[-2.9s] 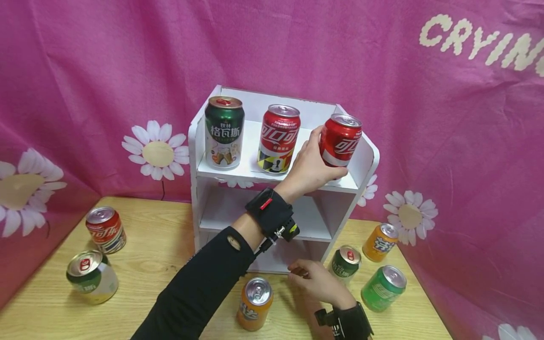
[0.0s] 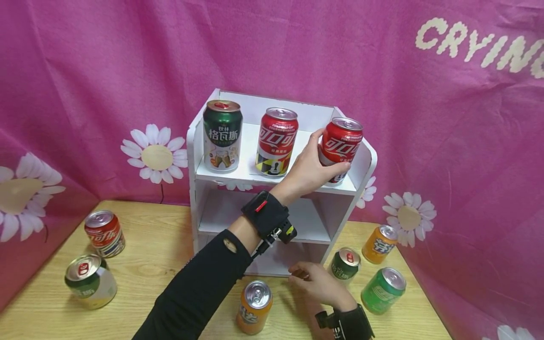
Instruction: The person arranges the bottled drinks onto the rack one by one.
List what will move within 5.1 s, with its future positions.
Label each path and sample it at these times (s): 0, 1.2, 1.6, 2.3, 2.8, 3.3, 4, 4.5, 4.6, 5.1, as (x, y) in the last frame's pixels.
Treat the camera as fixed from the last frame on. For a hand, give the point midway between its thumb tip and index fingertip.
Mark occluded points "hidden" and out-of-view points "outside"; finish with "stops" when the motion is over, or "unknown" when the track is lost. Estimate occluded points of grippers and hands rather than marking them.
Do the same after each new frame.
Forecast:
orange Fanta can: (254, 308) (254, 308) (254, 308) (254, 308) (254, 308) (254, 308) (254, 307) (253, 305) (253, 305) (266, 286)
left hand: (337, 148) (338, 151) (339, 152) (333, 158) (317, 195) (234, 246) (187, 228) stops
right hand: (290, 271) (290, 271) (289, 272) (291, 271) (291, 270) (296, 271) (262, 294) (250, 293) (250, 292) (264, 272)

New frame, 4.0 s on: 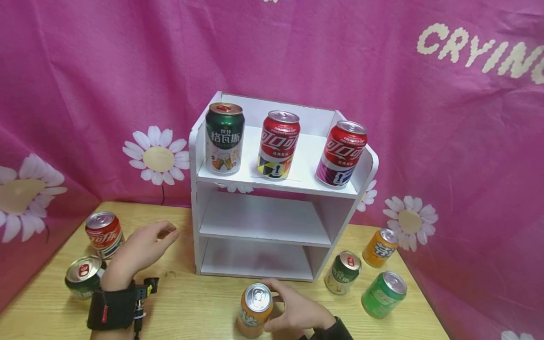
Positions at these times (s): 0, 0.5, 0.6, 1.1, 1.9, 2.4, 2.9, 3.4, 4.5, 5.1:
orange Fanta can: (254, 311) (253, 309) (253, 308) (266, 289) (267, 254) (251, 236) (243, 225) (239, 217) (232, 209) (228, 207)
right hand: (263, 297) (250, 296) (250, 295) (265, 276) (266, 241) (251, 222) (243, 212) (239, 201) (233, 210) (232, 207)

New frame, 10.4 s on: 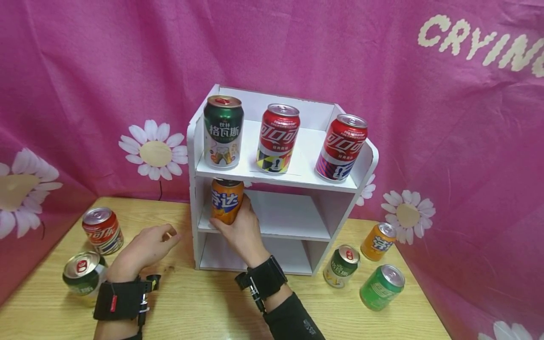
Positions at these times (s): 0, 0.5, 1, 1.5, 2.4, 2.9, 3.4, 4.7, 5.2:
green and white kvass can: (87, 277) (87, 277) (87, 277) (87, 277) (87, 277) (87, 277) (90, 278) (135, 259) (168, 253)
right hand: (231, 204) (229, 204) (227, 204) (226, 204) (254, 220) (275, 258) (272, 269) stops

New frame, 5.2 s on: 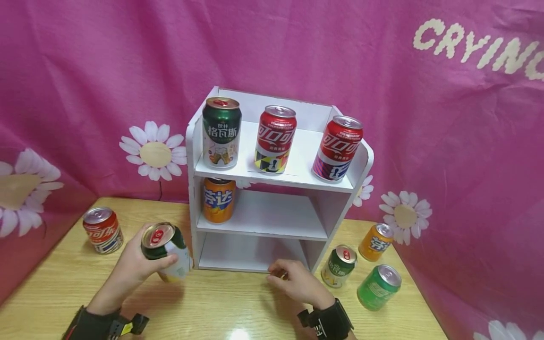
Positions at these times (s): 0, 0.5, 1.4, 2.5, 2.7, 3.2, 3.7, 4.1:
green and white kvass can: (167, 251) (199, 248) (258, 222) (264, 212) (264, 211) (263, 210) (263, 205) (262, 204)
left hand: (180, 237) (213, 235) (270, 209) (273, 197) (272, 195) (269, 207) (267, 203) (267, 201)

